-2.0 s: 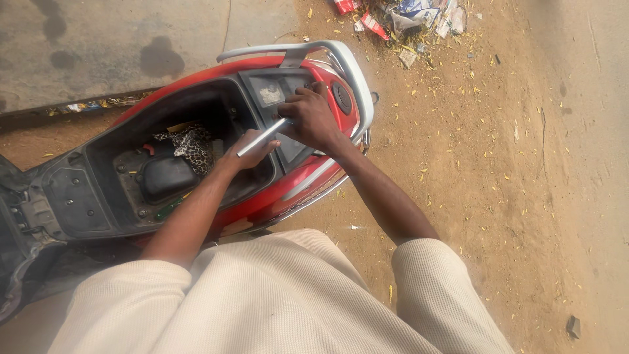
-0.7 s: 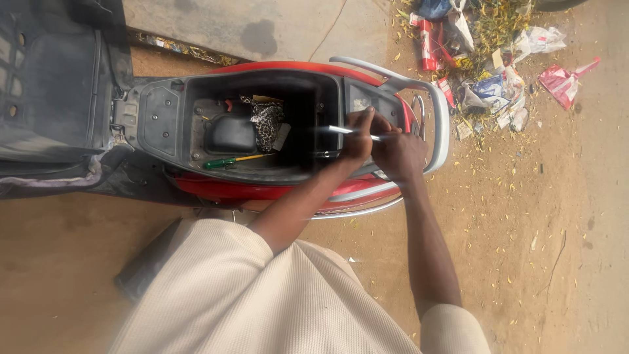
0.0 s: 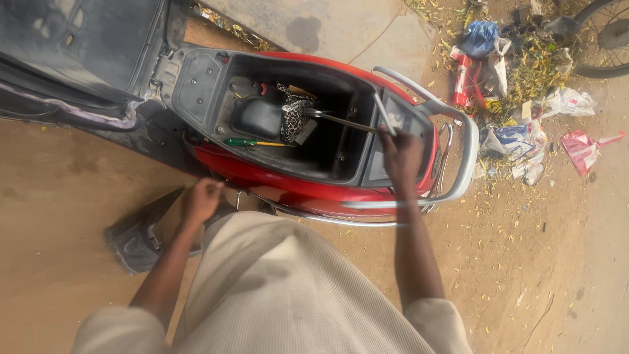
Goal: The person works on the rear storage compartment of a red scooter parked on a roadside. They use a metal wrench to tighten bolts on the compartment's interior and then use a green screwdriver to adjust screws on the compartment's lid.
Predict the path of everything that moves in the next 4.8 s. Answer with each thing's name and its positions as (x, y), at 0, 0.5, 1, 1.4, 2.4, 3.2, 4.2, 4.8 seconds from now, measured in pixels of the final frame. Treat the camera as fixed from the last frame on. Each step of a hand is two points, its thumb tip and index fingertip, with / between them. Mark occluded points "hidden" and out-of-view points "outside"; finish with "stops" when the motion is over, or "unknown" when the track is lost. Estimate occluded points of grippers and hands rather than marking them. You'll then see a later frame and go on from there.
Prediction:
metal T-handle socket wrench: (351, 124) (279, 116) (257, 110) stops
green-handled screwdriver: (255, 144) (255, 144) (255, 144) (243, 134) (324, 145) (315, 153) (411, 111) (391, 89)
left hand: (222, 185)/(217, 186) (175, 250)/(179, 252) (173, 266)/(172, 267) (185, 283)/(184, 287) (259, 122)/(258, 121) (282, 148)/(286, 145) (348, 164)/(336, 153) (366, 171)/(340, 150)
right hand: (380, 125)/(385, 138) (314, 127)/(315, 137) (262, 128)/(258, 125) (249, 134)/(242, 125) (321, 146)/(323, 142) (311, 161)/(311, 146) (399, 107)/(398, 109) (378, 95)/(392, 95)

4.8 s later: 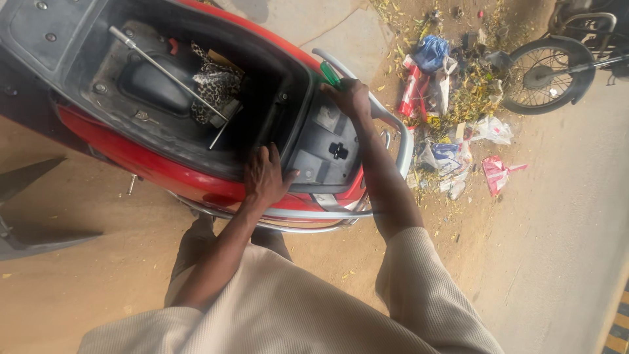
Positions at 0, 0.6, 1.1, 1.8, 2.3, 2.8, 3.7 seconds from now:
green-handled screwdriver: (336, 83) (334, 70) (330, 66) (343, 77) (348, 54) (350, 51) (347, 56)
grey plastic latch cover panel: (326, 146) (326, 146) (328, 133) (332, 131) (340, 129) (338, 124) (338, 123)
left hand: (296, 172)/(270, 143) (301, 164)/(274, 142) (298, 166)/(271, 130) (306, 161)/(280, 124) (334, 84)/(318, 53) (323, 61)/(321, 67) (328, 60)/(329, 55)
right hand: (322, 88)/(338, 91) (321, 86)/(335, 80) (319, 73)/(338, 71) (335, 98)/(341, 72) (340, 66)/(354, 66) (343, 61)/(354, 67) (340, 71)/(350, 71)

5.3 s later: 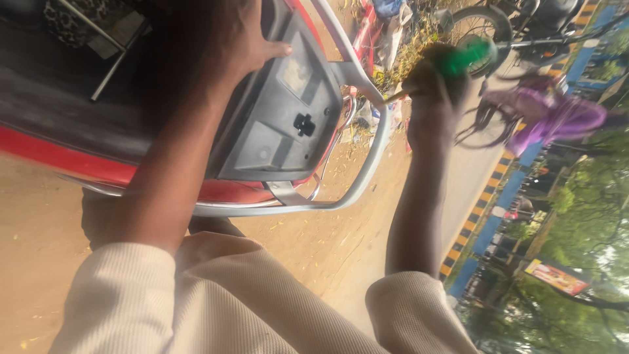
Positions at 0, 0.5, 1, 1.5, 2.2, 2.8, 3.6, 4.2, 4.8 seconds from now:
green-handled screwdriver: (428, 79) (417, 136) (411, 137) (408, 141) (401, 136) hidden hidden hidden (362, 202)
left hand: (286, 50)/outside (293, 81)/(277, 61) (295, 83)/(278, 64) (291, 82)/(274, 64) (331, 121)/(329, 116) (298, 113)/(306, 88) (302, 149)/(305, 121) (309, 172)/(304, 158) (301, 182)/(307, 170)
right hand: (421, 68)/(424, 54) (462, 121)/(429, 129) (453, 120)/(422, 130) (454, 129)/(422, 133) (399, 137)/(413, 119) (312, 123)/(303, 115) (255, 130)/(259, 131) (362, 242)/(352, 234) (374, 198)/(370, 187)

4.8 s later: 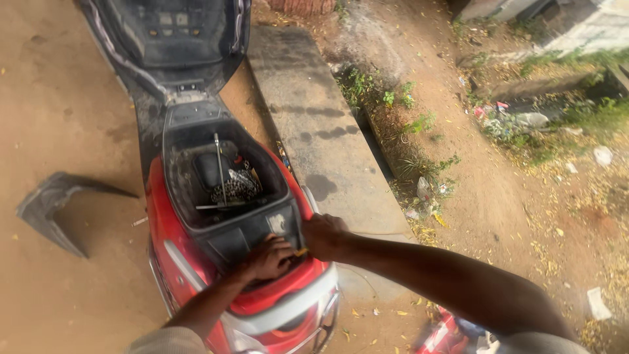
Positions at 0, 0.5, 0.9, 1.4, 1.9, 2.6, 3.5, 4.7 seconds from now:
green-handled screwdriver: (310, 248) (304, 259) (297, 253) (297, 246) (297, 244) (279, 239) (327, 247) (292, 244)
grey plastic latch cover panel: (250, 239) (250, 239) (250, 239) (250, 239) (250, 239) (250, 239) (250, 239) (242, 264)
left hand: (287, 264)/(294, 255) (280, 260)/(282, 255) (283, 259)/(286, 255) (280, 256)/(283, 251) (280, 258)/(284, 253) (268, 249)/(274, 242) (268, 214)/(265, 213) (236, 307)/(238, 306)
right hand: (317, 246)/(317, 239) (309, 271)/(309, 268) (307, 267)/(298, 256) (295, 244)/(304, 242) (297, 242)/(303, 241) (274, 240)/(282, 230) (340, 259)/(345, 254) (283, 248)/(293, 245)

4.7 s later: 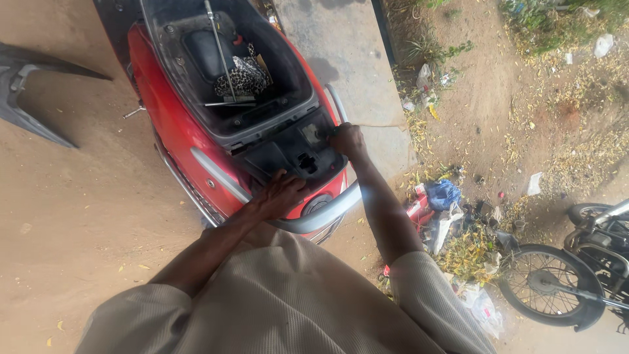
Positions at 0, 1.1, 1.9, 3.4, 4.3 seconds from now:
green-handled screwdriver: (338, 135) (334, 133) (330, 110) (279, 166) (292, 140)
grey plastic latch cover panel: (293, 155) (295, 148) (297, 147) (294, 141) (294, 141)
left hand: (295, 198)/(297, 197) (296, 196)/(299, 185) (327, 179)/(315, 154) (275, 178)/(287, 159) (293, 160)/(285, 148)
right hand: (328, 138)/(337, 136) (329, 136)/(338, 133) (315, 109)/(327, 108) (333, 150)/(348, 143) (316, 162)/(317, 158)

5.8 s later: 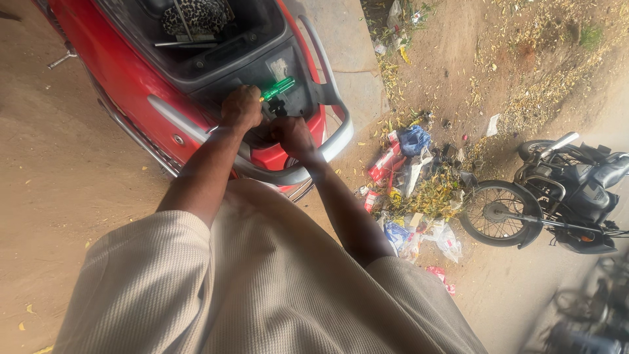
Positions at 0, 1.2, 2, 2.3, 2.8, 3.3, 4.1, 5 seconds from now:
green-handled screwdriver: (263, 97) (261, 98) (261, 100) (261, 102) (263, 102) (262, 91) (261, 83) (332, 89)
left hand: (255, 115)/(252, 100) (258, 111)/(253, 97) (259, 118)/(251, 102) (259, 121)/(251, 104) (259, 122)/(253, 103) (266, 110)/(256, 94) (265, 104)/(257, 88) (326, 102)/(320, 96)
right hand: (276, 130)/(272, 128) (277, 126)/(274, 123) (307, 108)/(303, 105) (306, 111)/(299, 111) (304, 114)/(304, 113) (299, 100)/(300, 104) (299, 91)/(305, 91) (343, 93)/(345, 82)

